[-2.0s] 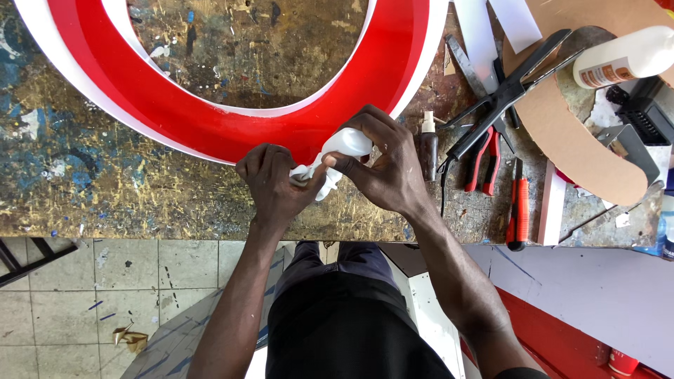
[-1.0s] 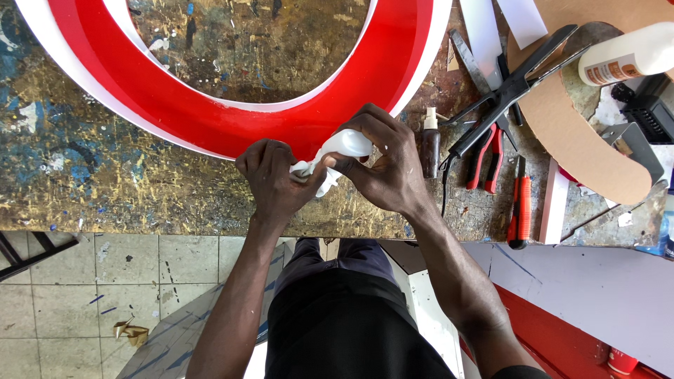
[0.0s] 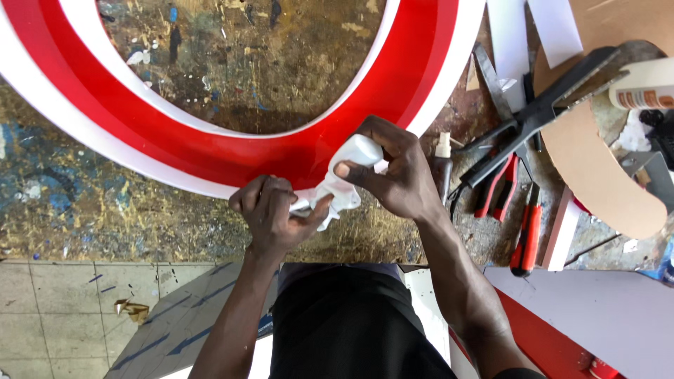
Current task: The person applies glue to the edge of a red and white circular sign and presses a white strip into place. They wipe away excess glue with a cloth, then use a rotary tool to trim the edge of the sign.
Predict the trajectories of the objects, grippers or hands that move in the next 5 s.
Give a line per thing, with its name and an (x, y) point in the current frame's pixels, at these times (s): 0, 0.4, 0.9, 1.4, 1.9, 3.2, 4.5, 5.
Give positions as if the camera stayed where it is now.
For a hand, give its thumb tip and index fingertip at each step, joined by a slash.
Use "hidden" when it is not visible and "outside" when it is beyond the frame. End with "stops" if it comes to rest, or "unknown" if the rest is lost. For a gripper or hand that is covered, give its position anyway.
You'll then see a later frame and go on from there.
red and white ring-shaped sign: (247, 160) (247, 167) (250, 175) (252, 176) (246, 164) (245, 159) (237, 163) (240, 157)
small white glue bottle with thin nozzle: (358, 154) (349, 153) (341, 155) (356, 153) (511, 122) (468, 92) stops
brown spray bottle: (441, 174) (441, 174) (441, 174) (441, 174) (441, 174) (409, 184) (321, 166) (319, 166)
left hand: (333, 203)/(295, 205) (332, 210)/(296, 213) (334, 217)/(299, 215) (334, 219)/(297, 218) (327, 205)/(289, 209) (336, 192)/(296, 196) stops
right hand: (326, 168)/(338, 151) (329, 168)/(338, 156) (322, 167)/(327, 155) (338, 167)/(338, 147) (494, 149)/(516, 104) (408, 194)/(387, 151) (295, 145)/(337, 174) (289, 148)/(331, 171)

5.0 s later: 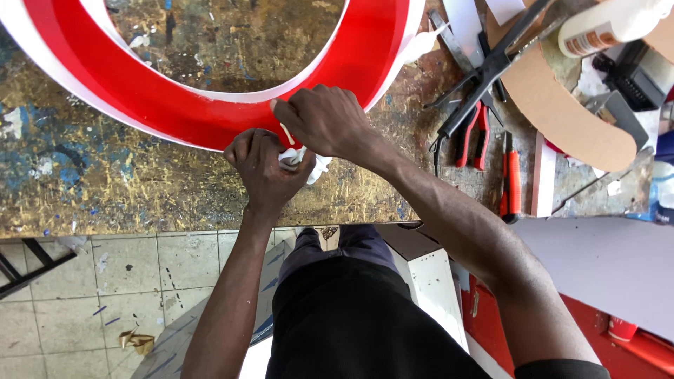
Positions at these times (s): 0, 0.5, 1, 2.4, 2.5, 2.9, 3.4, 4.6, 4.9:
red and white ring-shaped sign: (230, 118) (229, 122) (245, 134) (249, 137) (253, 133) (247, 129) (249, 146) (267, 146) (267, 146)
white cloth: (307, 163) (300, 167) (305, 164) (322, 160) (323, 158) (322, 157) (331, 173) (321, 173) (322, 173)
small white glue bottle with thin nozzle: (420, 45) (420, 45) (420, 45) (420, 45) (420, 45) (420, 45) (401, 84) (325, 91) (324, 91)
brown spray bottle: (300, 118) (302, 128) (304, 138) (396, 170) (398, 177) (384, 208) stops
left hand: (318, 146)/(283, 155) (320, 154)/(286, 166) (320, 161)/(288, 167) (304, 157)/(293, 173) (306, 159)/(290, 170) (317, 161)/(289, 169) (317, 174)/(289, 175) (324, 169)/(290, 173) (323, 170)/(291, 173)
right hand: (272, 106)/(312, 128) (272, 127)/(301, 134) (284, 106)/(304, 132) (381, 143)/(380, 157) (375, 141)/(377, 147) (415, 66)/(440, 23) (389, 111)/(422, 67) (316, 120)/(316, 102) (316, 119)/(315, 102)

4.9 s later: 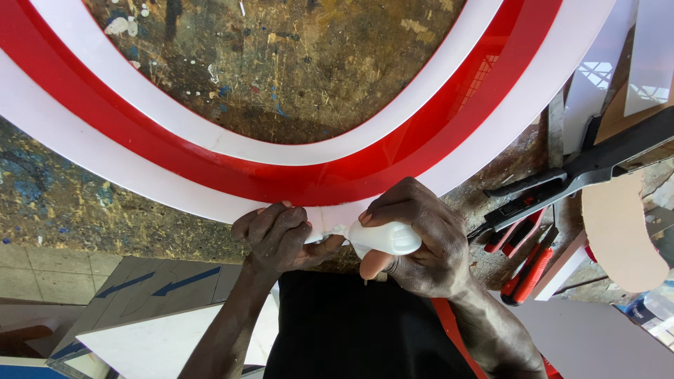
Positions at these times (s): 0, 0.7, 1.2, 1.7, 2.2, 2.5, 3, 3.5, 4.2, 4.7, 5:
red and white ring-shaped sign: (284, 184) (284, 185) (285, 185) (282, 182) (272, 162) (268, 150) (257, 129) (238, 130) (239, 176) stops
white cloth: (342, 238) (352, 241) (356, 239) (353, 239) (349, 230) (348, 228) (343, 215) (339, 212) (293, 259) (248, 234) (270, 232)
small white glue bottle with thin nozzle: (386, 238) (390, 227) (464, 183) (521, 183) (586, 130) (545, 114) stops
brown spray bottle: (385, 276) (385, 276) (385, 276) (385, 276) (385, 276) (385, 276) (395, 267) (414, 219) (431, 223) (610, 175) outside
left hand: (344, 234)/(306, 229) (328, 229)/(311, 229) (329, 234)/(311, 232) (341, 229)/(304, 230) (340, 226)/(301, 226) (340, 225)/(305, 218) (338, 207)/(310, 207) (321, 201)/(331, 193) (259, 263)/(276, 243) (205, 253)/(222, 243) (254, 237)/(247, 224)
right hand: (364, 268)/(367, 221) (368, 254)/(372, 213) (478, 198)/(467, 167) (501, 196)/(539, 168) (558, 130)/(593, 113) (511, 132)/(553, 89) (384, 273)/(389, 261) (412, 225)/(431, 207) (445, 237)/(450, 216) (649, 193)/(627, 170) outside

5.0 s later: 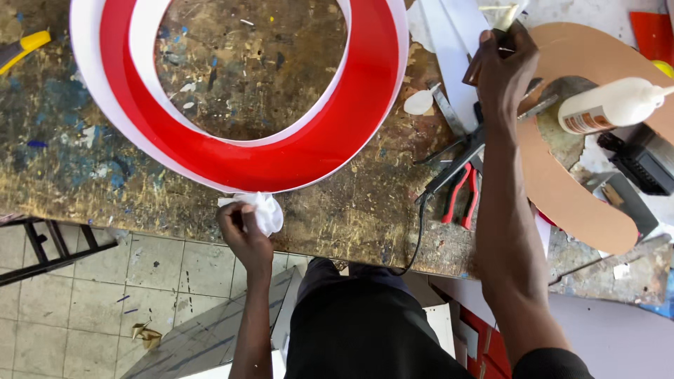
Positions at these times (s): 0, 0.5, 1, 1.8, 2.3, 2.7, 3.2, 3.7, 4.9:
red and white ring-shaped sign: (253, 167) (253, 167) (253, 167) (253, 167) (253, 167) (253, 167) (253, 167) (253, 167) (234, 137)
white cloth: (260, 211) (259, 212) (260, 210) (277, 224) (266, 225) (272, 224) (269, 222) (277, 223) (345, 198)
brown spray bottle: (488, 47) (449, 75) stops
left hand: (247, 208)/(245, 206) (258, 214)/(251, 216) (250, 226)/(255, 221) (258, 194)/(245, 199) (255, 194)/(244, 200) (254, 192)/(244, 200) (253, 190)/(244, 195) (243, 207)/(246, 205) (276, 177)/(260, 163)
right hand: (488, 33)/(487, 52) (368, 165)/(359, 166) (270, 202)/(276, 199) (287, 214)/(283, 210) (277, 200)/(280, 202) (278, 209)/(279, 210) (277, 219)/(278, 216) (317, 229)/(325, 244) (384, 214)/(399, 219)

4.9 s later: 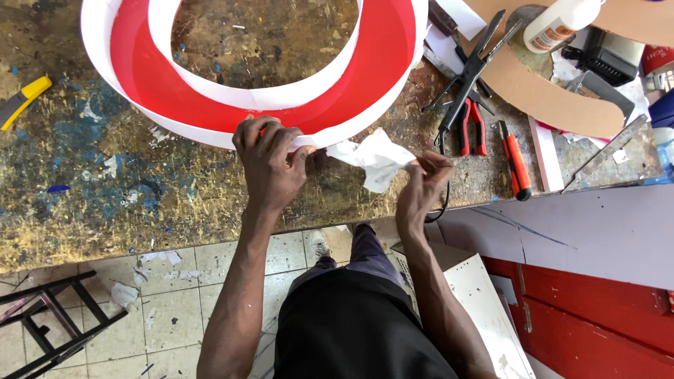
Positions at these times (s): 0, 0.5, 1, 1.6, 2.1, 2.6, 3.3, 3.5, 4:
red and white ring-shaped sign: (269, 118) (269, 117) (267, 118) (270, 117) (267, 119) (263, 124) (254, 120) (252, 121) (254, 127)
white cloth: (374, 158) (377, 148) (385, 139) (396, 139) (385, 137) (382, 134) (380, 142) (397, 131) (401, 130)
left hand: (316, 145)/(298, 136) (329, 141)/(310, 132) (327, 144)/(310, 136) (331, 143)/(316, 135) (327, 144)/(311, 138) (325, 147)/(309, 142) (303, 147)/(293, 142) (299, 148)/(289, 145) (311, 149)/(300, 150)
right hand: (413, 160)/(428, 160) (355, 147)/(349, 147) (356, 144)/(353, 145) (356, 139)/(354, 146) (355, 142)/(353, 153) (355, 146)/(361, 159) (385, 160)/(386, 156) (425, 145)/(439, 122) (441, 133)/(438, 122)

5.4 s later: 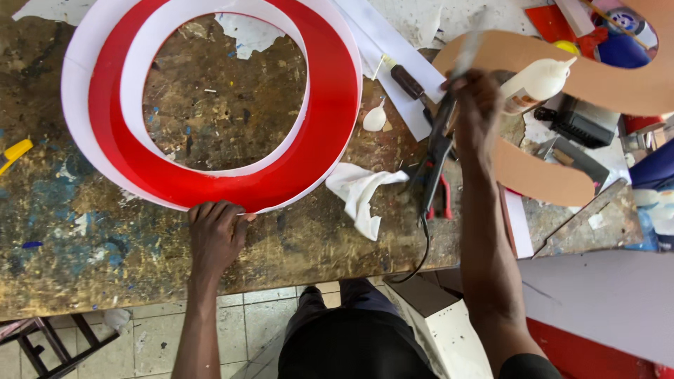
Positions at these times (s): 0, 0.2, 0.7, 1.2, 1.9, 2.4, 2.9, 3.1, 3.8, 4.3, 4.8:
red and white ring-shaped sign: (216, 191) (210, 190) (219, 219) (246, 228) (255, 196) (253, 188) (254, 183) (254, 189) (251, 187) (251, 180) (250, 186)
flat metal file: (468, 55) (472, 97) (328, 171) (326, 164) (297, 170) (294, 173) (299, 152) (298, 162) (294, 168) (298, 156) (294, 182)
left hand: (248, 215)/(243, 210) (243, 215)/(237, 209) (249, 242)/(251, 235) (286, 212)/(293, 195) (289, 167)/(291, 156) (290, 166)/(295, 154) (292, 164)/(300, 151) (290, 169)/(297, 158) (287, 171)/(292, 157) (289, 164)/(294, 149) (285, 169)/(290, 154)
right hand: (457, 84)/(453, 84) (455, 123)/(438, 126) (322, 171)/(316, 172) (329, 175)/(330, 160) (281, 205)/(280, 194) (291, 206)/(295, 183) (287, 185)/(292, 160) (288, 200)/(292, 176) (288, 204)/(290, 181) (291, 189)/(294, 166) (291, 208)/(297, 187)

